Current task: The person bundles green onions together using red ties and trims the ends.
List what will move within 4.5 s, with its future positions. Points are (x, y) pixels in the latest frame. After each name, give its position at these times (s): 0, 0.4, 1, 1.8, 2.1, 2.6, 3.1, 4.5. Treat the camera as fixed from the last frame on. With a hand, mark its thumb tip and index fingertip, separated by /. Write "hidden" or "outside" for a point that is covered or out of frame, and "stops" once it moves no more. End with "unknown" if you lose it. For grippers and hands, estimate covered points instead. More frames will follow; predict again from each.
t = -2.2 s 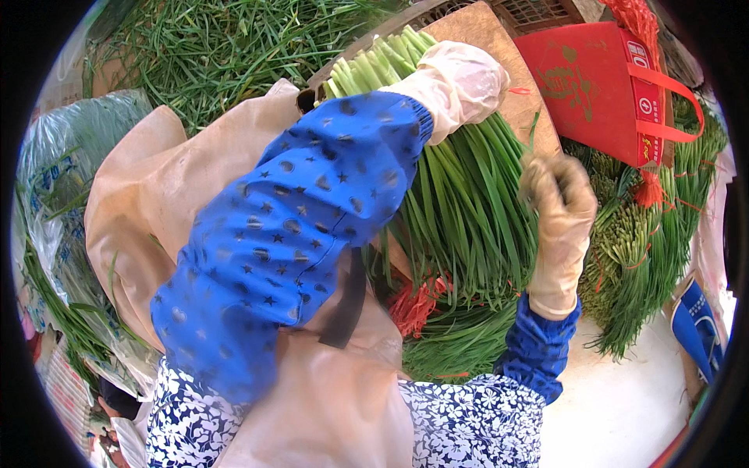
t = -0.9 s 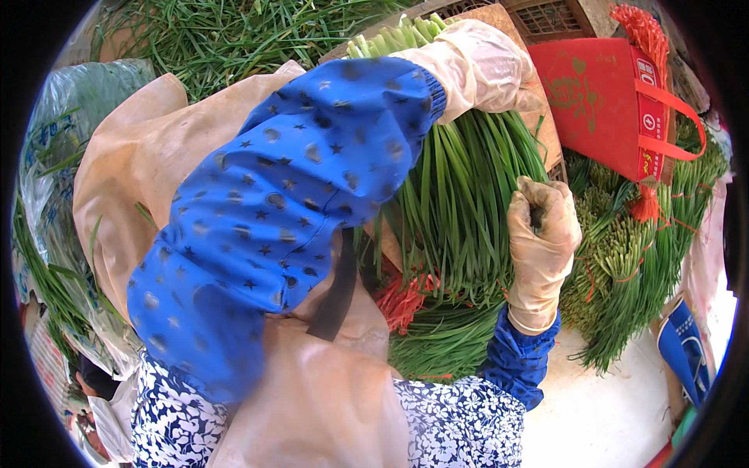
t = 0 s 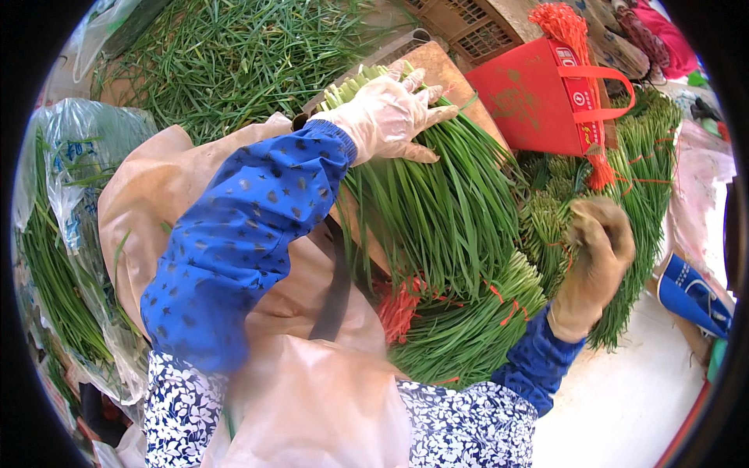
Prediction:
bunch of green onions: (424, 170) (424, 171) (428, 175) (412, 166) (412, 166) (423, 171) (402, 156) (412, 170)
left hand: (432, 156)/(451, 105) (427, 152)/(451, 104) (431, 148)/(454, 102) (436, 130)/(427, 122) (437, 138)/(433, 128) (430, 144)/(425, 142) (363, 74)/(365, 64) (442, 129)/(436, 128)
right hand: (577, 217)/(579, 208) (485, 209)/(494, 195) (592, 255)/(595, 249) (452, 166)/(473, 124) (471, 151)/(474, 119) (470, 154)/(474, 125) (445, 129)/(476, 97) (472, 86)/(474, 60)

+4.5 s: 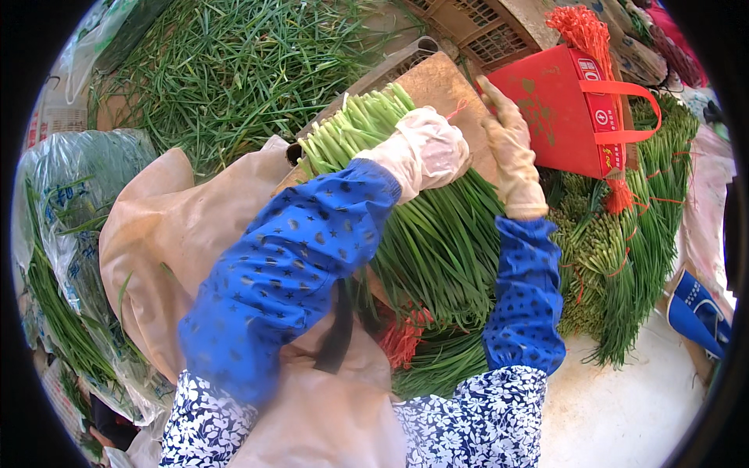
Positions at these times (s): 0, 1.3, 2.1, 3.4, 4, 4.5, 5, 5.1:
bunch of green onions: (415, 205) (426, 202) (423, 183) (373, 179) (377, 179) (382, 167) stops
red plastic tie: (454, 112) (460, 128) (391, 145) (380, 154) (390, 159) (396, 156) (389, 151) (390, 151)
left hand: (448, 160)/(442, 158) (455, 140)/(443, 137) (424, 129)/(422, 115) (385, 140)/(385, 122) (388, 139)/(390, 123) (393, 132)/(397, 117) (387, 136)/(389, 121) (389, 138)/(392, 123)
right hand: (481, 109)/(482, 80) (311, 245)/(317, 235) (372, 158)/(364, 155) (378, 147)/(368, 152) (382, 153)/(372, 158) (387, 152)/(379, 158) (374, 142)/(375, 150) (377, 142)/(379, 149)

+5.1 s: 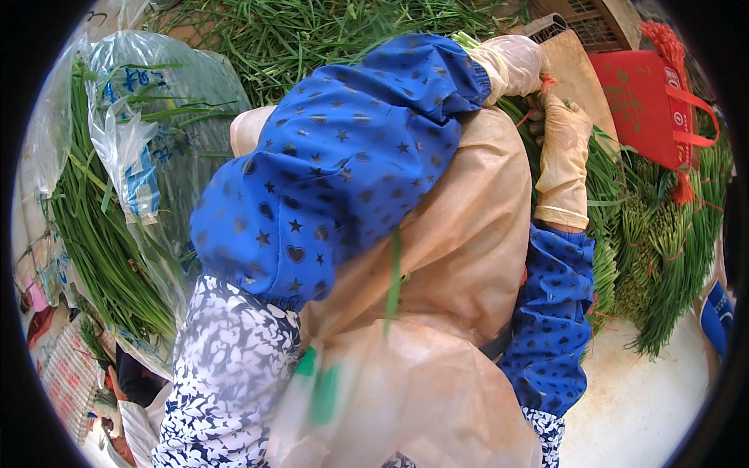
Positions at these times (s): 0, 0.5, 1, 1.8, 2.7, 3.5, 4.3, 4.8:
bunch of green onions: (523, 117) (516, 119) (515, 118) (515, 119) (524, 146) (554, 149) (644, 112) (623, 134)
red plastic tie: (538, 101) (524, 106) (520, 111) (517, 102) (521, 119) (509, 156) hidden hidden
left hand: (538, 89)/(537, 77) (539, 82)/(535, 75) (536, 83)/(534, 75) (544, 73)/(540, 72) (471, 127)/(535, 73) (537, 139)/(548, 66) (586, 174)/(598, 59) (574, 177)/(597, 90)
right hand: (537, 89)/(534, 96) (526, 87)/(526, 93) (523, 89)/(525, 95) (524, 112)/(525, 80) (566, 111)/(550, 101) (517, 195)/(504, 177) (541, 143)/(547, 137) (541, 163)/(546, 150)

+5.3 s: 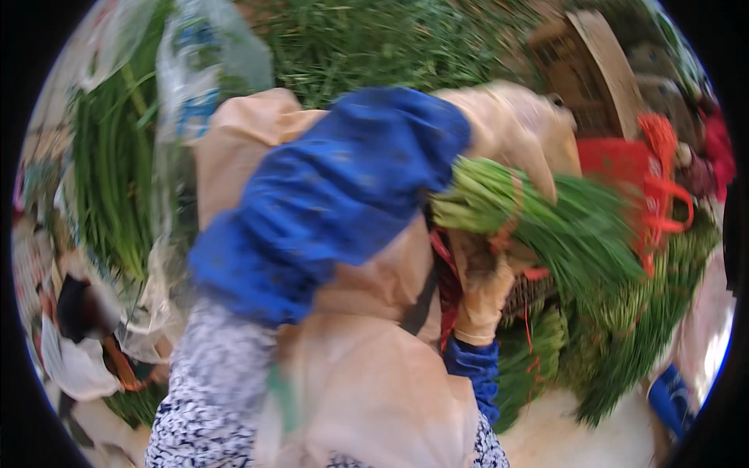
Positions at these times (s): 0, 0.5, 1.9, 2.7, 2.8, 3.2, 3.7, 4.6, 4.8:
bunch of green onions: (538, 213) (528, 209) (515, 210) (565, 234) (572, 253) (516, 219) (526, 232) (522, 234) (511, 236)
red plastic tie: (513, 216) (506, 219) (503, 214) (593, 284) (580, 265) (528, 198) (532, 232) (534, 263) (499, 246)
left hand: (525, 205)/(554, 151) (468, 209)/(468, 201) (383, 68)/(382, 52) (534, 233)/(560, 214) (526, 214)/(552, 196) (505, 200)/(534, 169) (522, 226)/(531, 215) (501, 220)/(538, 204) (498, 218)/(535, 205)
right hand: (511, 253)/(506, 236) (540, 261)/(529, 245) (531, 244)/(524, 227) (607, 298)/(617, 281) (617, 278)/(624, 263) (565, 195)/(552, 179) (561, 243)/(557, 234) (530, 261)/(517, 248) (505, 266)/(492, 255)

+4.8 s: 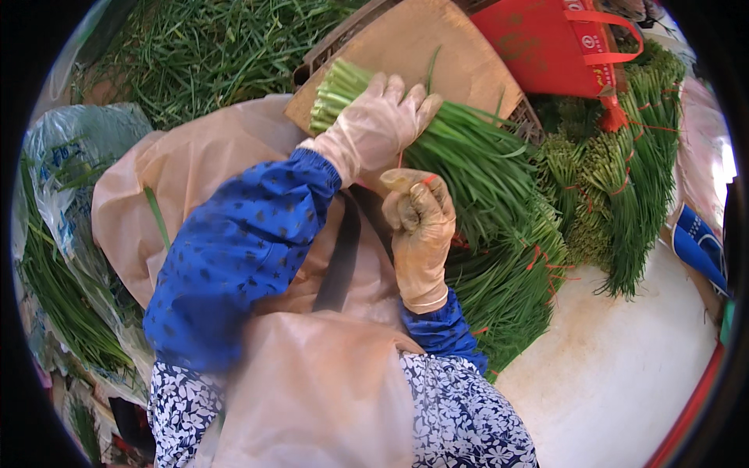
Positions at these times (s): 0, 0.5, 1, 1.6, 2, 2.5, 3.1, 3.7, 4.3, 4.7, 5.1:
bunch of green onions: (427, 138) (432, 134) (411, 125) outside hidden (170, 353) (186, 347) (197, 365) (204, 356) (195, 385) outside
red plastic tie: (400, 161) (415, 163) (388, 150) (200, 16) hidden (179, 356) (210, 338) (210, 340) (213, 332) (205, 364) outside
left hand: (402, 126)/(436, 92) (409, 116)/(434, 84) (356, 106)/(364, 31) unknown
right hand: (420, 180)/(398, 175) (475, 171)/(519, 117) (396, 149)/(412, 53) unknown

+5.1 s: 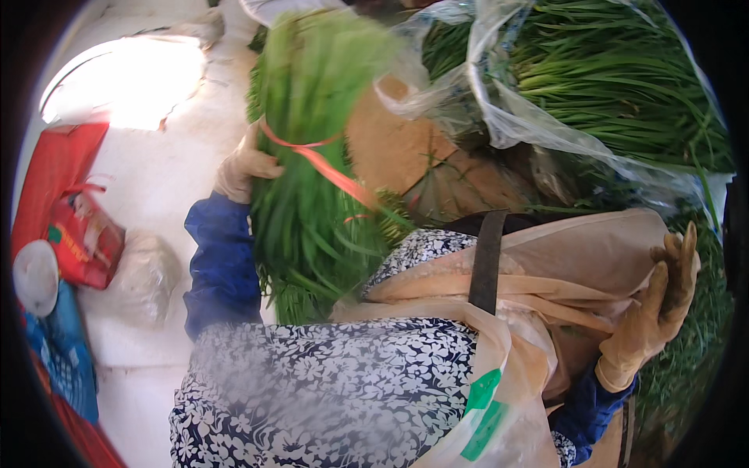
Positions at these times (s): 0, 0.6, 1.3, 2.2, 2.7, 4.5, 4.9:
bunch of green onions: (314, 170) (318, 259) (329, 255) (326, 255) hidden hidden hidden
red plastic tie: (302, 149) (308, 229) (329, 229) (324, 235) hidden hidden hidden
red plastic tie: hidden hidden hidden hidden hidden (441, 420) (438, 441)
left hand: (284, 175)/(292, 118) (314, 243)/(306, 242) (345, 246)/(311, 229) (360, 243)/(339, 224) (413, 254)/(424, 230) (641, 307)/(656, 320) (486, 453)/outside
right hand: (667, 266)/(686, 233) (669, 273)/(673, 253) (668, 270)/(672, 251) (672, 283)/(679, 265) (630, 419)/(650, 411) (431, 422)/(436, 424) (430, 448)/(435, 442)

